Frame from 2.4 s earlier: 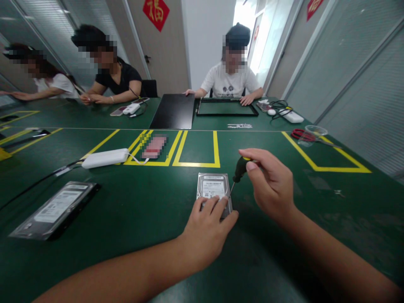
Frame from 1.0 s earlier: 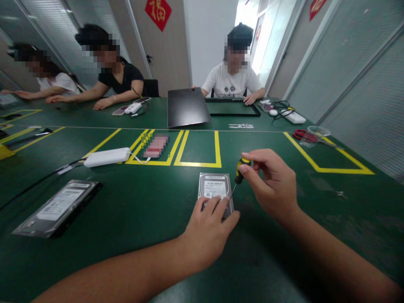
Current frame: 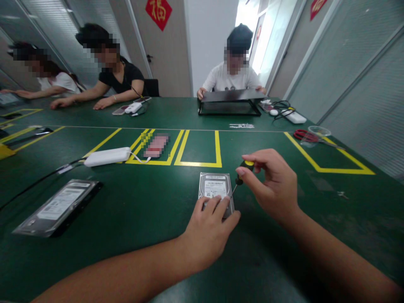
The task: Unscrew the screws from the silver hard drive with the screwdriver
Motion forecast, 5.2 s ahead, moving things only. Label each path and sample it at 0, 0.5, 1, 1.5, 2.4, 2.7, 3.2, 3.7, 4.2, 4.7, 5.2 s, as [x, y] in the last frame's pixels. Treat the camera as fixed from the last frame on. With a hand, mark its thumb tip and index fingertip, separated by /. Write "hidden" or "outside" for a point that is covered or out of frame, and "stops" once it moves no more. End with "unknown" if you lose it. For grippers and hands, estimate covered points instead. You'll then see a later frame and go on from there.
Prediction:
right hand: [241, 169]/[242, 160] [242, 168]/[243, 160] [243, 167]/[242, 157] [242, 168]/[243, 158] [246, 168]/[246, 157] [243, 168]/[244, 157] [250, 168]/[243, 157] [246, 169]/[243, 158] [245, 169]/[243, 159] [243, 170]/[243, 158] [248, 168]/[247, 159]

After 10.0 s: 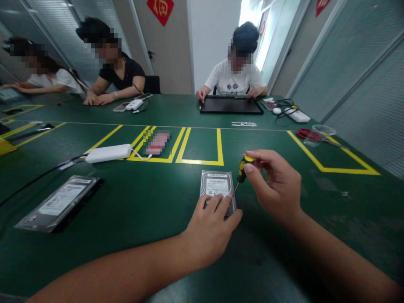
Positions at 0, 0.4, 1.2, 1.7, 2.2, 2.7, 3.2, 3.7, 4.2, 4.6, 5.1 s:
right hand: [247, 167]/[246, 156] [246, 168]/[245, 156] [245, 167]/[247, 156] [246, 166]/[247, 157] [244, 168]/[247, 158] [245, 168]/[247, 157] [246, 169]/[248, 152] [248, 168]/[248, 154] [245, 171]/[250, 151] [239, 172]/[239, 166] [244, 169]/[242, 163]

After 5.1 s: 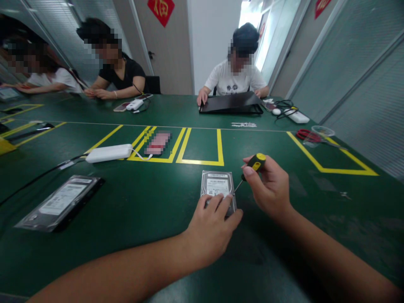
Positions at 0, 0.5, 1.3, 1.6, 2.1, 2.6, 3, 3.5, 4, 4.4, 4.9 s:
black and yellow screwdriver: [247, 173] [255, 163] [261, 190] [256, 191] [248, 182] [248, 182] [247, 183] [249, 197] [251, 192] stops
left hand: [234, 226]/[241, 211] [235, 221]/[239, 204] [233, 219]/[239, 204] [232, 218]/[239, 204] [227, 221]/[237, 207] [217, 224]/[228, 208] [211, 223]/[222, 197] stops
right hand: [244, 169]/[243, 163] [245, 167]/[248, 158] [258, 190]/[249, 184] [262, 199]/[247, 191] [252, 205]/[240, 193] [249, 208]/[241, 192] [248, 207]/[239, 192] [248, 208]/[239, 192] [265, 192]/[264, 181] [334, 185]/[345, 186] [343, 196]/[345, 193]

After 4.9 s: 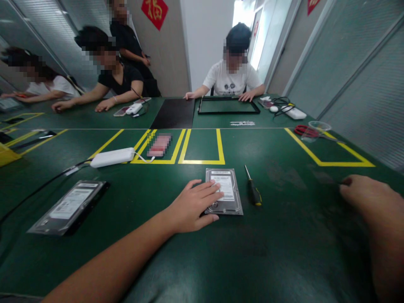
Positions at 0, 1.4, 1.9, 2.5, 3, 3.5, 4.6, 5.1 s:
small silver screw: hidden [338, 184] [338, 184] [339, 181] [336, 180] [280, 173] [216, 197] [218, 198]
right hand: [342, 188]/[343, 184] [340, 187]/[341, 186] [340, 184]/[344, 184] [339, 180]/[342, 182] [334, 180]/[336, 183] [282, 176]/[281, 179] [216, 194]/[218, 203] [218, 196]/[218, 205]

